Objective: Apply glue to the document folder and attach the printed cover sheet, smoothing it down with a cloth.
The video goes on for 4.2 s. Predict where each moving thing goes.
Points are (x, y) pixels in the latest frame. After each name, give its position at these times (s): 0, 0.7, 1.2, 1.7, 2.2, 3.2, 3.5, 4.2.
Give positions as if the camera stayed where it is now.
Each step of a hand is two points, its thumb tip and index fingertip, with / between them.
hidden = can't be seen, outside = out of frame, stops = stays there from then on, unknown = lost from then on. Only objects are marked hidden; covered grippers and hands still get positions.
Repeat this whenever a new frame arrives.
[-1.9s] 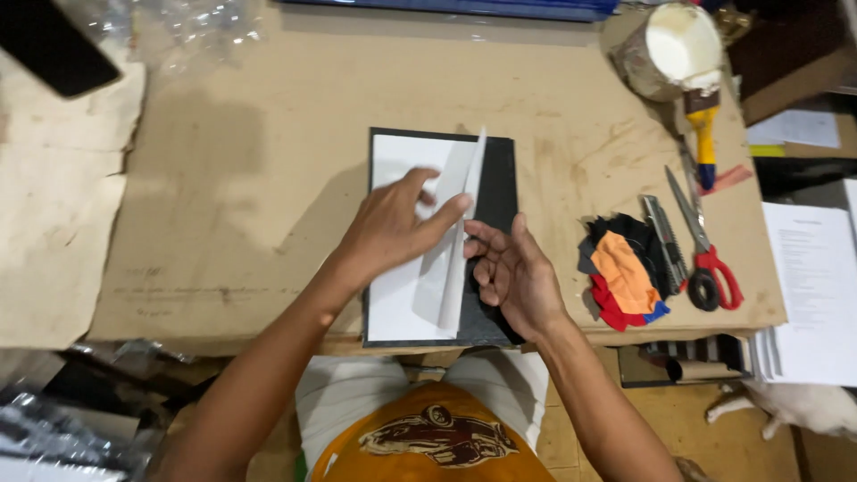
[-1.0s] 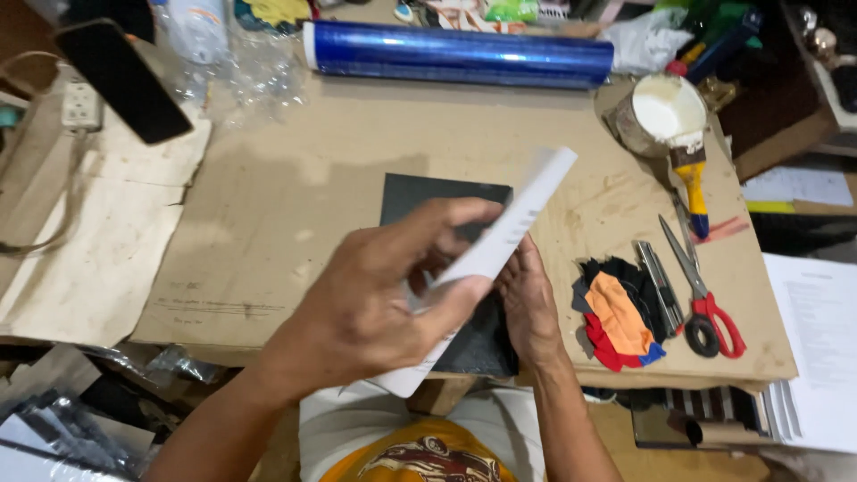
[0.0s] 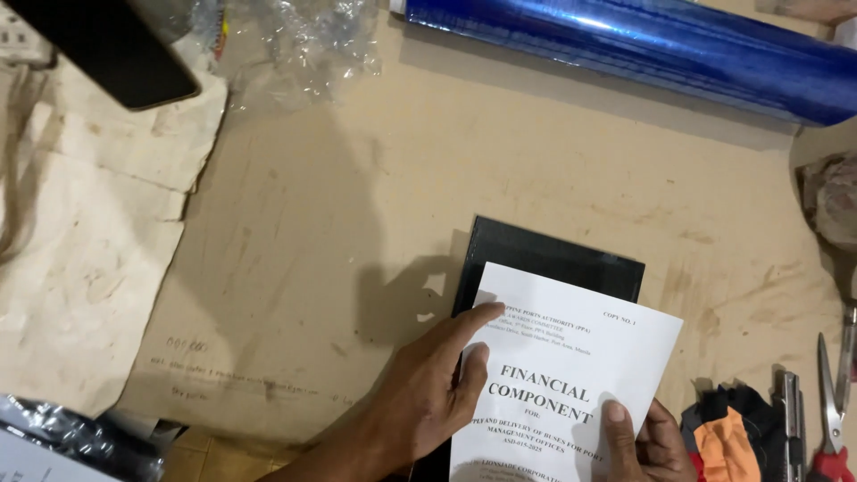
white printed cover sheet: (542, 402) (534, 396) (528, 402) (533, 404) (530, 401) (530, 408) (516, 396) (521, 390)
left hand: (485, 349)/(497, 301) (480, 338)/(490, 276) (475, 346)/(486, 288) (480, 345)/(487, 286) (479, 341)/(487, 282) (475, 335)/(482, 274) (468, 337)/(469, 270) (469, 337)/(466, 270)
right hand: (611, 401)/(625, 389) (600, 394)/(626, 378) (596, 399)/(621, 389) (603, 400)/(632, 387) (602, 401)/(627, 388) (604, 405)/(626, 393) (593, 397)/(616, 381) (596, 386)/(616, 371)

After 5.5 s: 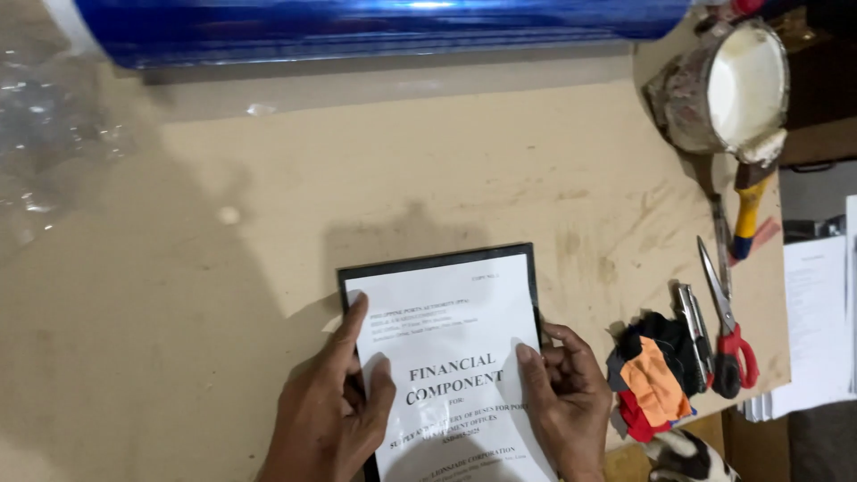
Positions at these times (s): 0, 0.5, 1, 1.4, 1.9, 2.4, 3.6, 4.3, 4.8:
white printed cover sheet: (454, 394) (456, 369) (467, 331) (476, 333) (474, 337) (459, 335) (454, 342) (469, 340) (467, 320)
left hand: (384, 369)/(357, 293) (395, 345)/(353, 274) (418, 347)/(340, 255) (396, 454)/(307, 387) (394, 456)/(311, 404) (392, 466)/(308, 406) (385, 476)/(298, 424) (396, 468)/(307, 406) (377, 475)/(287, 405)
right hand: (524, 352)/(541, 327) (530, 358)/(545, 328) (544, 412)/(560, 368) (570, 411)/(568, 373) (550, 415)/(563, 376) (542, 406)/(561, 371) (537, 408)/(561, 380) (548, 410)/(571, 382) (573, 388)/(588, 355)

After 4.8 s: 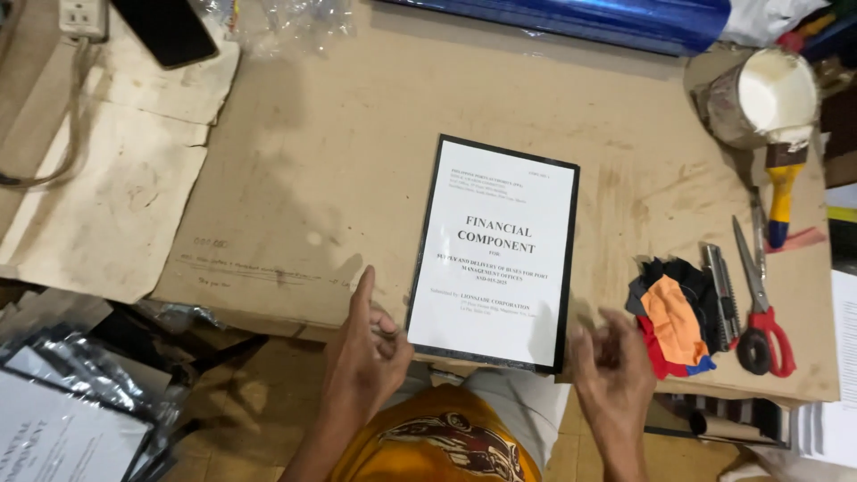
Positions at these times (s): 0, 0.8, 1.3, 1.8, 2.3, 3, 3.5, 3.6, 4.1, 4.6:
left hand: (405, 345)/(363, 271) (440, 360)/(397, 273) (439, 361)/(395, 272) (435, 362)/(387, 273) (447, 321)/(396, 247) (444, 340)/(407, 248) (433, 330)/(405, 251) (433, 329)/(403, 248) (422, 328)/(390, 248) (426, 310)/(387, 239)
right hand: (576, 333)/(594, 316) (442, 219)/(469, 140) (445, 241)/(465, 154) (542, 152)/(593, 110) (604, 147)/(652, 122) (500, 298)/(536, 217) (455, 290)/(485, 216) (455, 287)/(480, 214) (428, 254)/(460, 181) (455, 297)/(477, 221)

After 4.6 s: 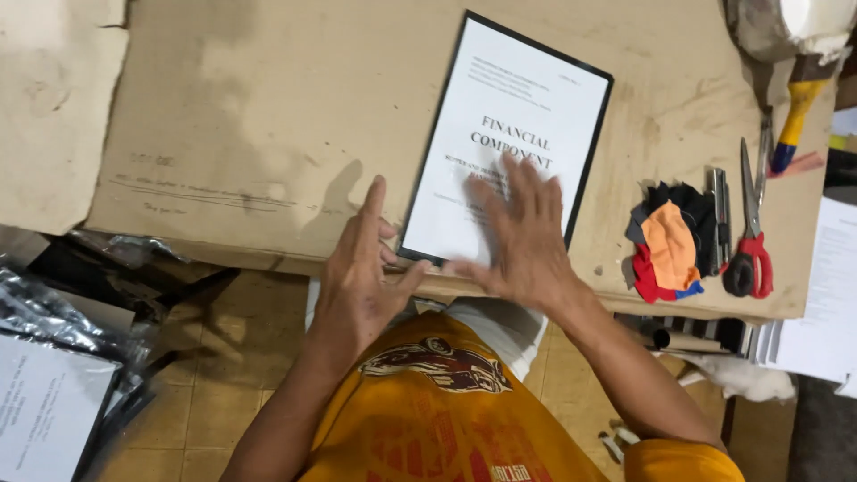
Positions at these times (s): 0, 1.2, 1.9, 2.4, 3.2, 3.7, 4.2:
orange, black and red cloth rag: (669, 242) (688, 230) (551, 286) (558, 303) (576, 149) (520, 225) (543, 232)
left hand: (421, 265)/(373, 183) (426, 277)/(411, 231) (551, 332)/(550, 281) (512, 339)/(512, 296) (518, 335)/(480, 332) (515, 342)/(479, 334) (512, 337)/(475, 326)
right hand: (451, 248)/(480, 160) (706, 242)/(716, 225) (584, 304)/(593, 265) (573, 320)/(563, 297) (594, 151)/(571, 169) (531, 216)/(509, 220) (559, 225)/(549, 247)

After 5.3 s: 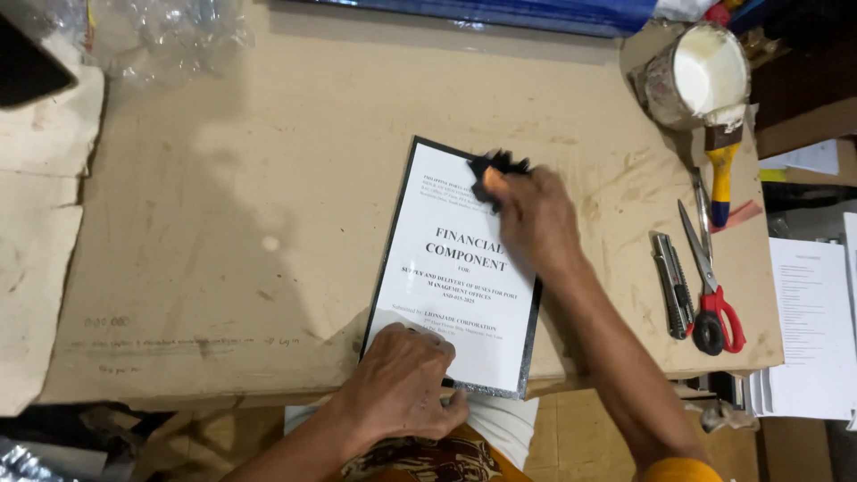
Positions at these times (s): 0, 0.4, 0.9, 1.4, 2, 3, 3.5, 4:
orange, black and red cloth rag: (498, 181) (440, 213) (479, 199) (457, 223) (472, 225) (397, 271) (397, 209) (390, 242)
left hand: (463, 395)/(429, 389) (464, 395)/(433, 396) (460, 395)/(432, 385) (456, 394)/(431, 375) (453, 395)/(431, 370) (438, 398)/(420, 384) (444, 401)/(425, 379) (407, 357)/(387, 351)
right hand: (483, 192)/(480, 218) (440, 201)/(453, 243) (478, 208)/(465, 221) (458, 246)/(466, 265) (456, 242)/(448, 241) (423, 268)/(405, 262) (408, 231)/(409, 235) (407, 263)/(401, 249)

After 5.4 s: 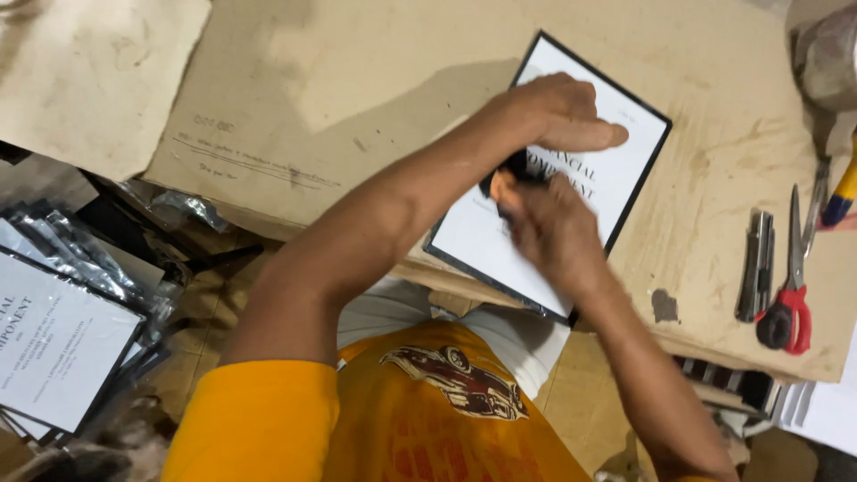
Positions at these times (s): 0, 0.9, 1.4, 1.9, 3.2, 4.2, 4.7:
white printed cover sheet: (552, 178) (552, 178) (552, 178) (552, 178) (552, 178) (552, 178) (603, 218)
black document folder: (552, 178) (552, 178) (552, 178) (552, 178) (552, 178) (552, 178) (603, 218)
orange, black and red cloth rag: (508, 183) (432, 245) (512, 183) (565, 192) (704, 336) (761, 292) (770, 283)
left hand: (621, 133)/(572, 140) (628, 124)/(591, 112) (638, 118)/(595, 108) (635, 84)/(584, 91) (616, 110)/(573, 132) (462, 264)/(459, 216) (485, 285)/(476, 236)
right hand: (500, 201)/(509, 227) (453, 249)/(436, 235) (507, 196)/(499, 178) (567, 207)/(563, 187) (704, 331)/(681, 319) (829, 306)/(856, 285) (687, 295)/(688, 268)

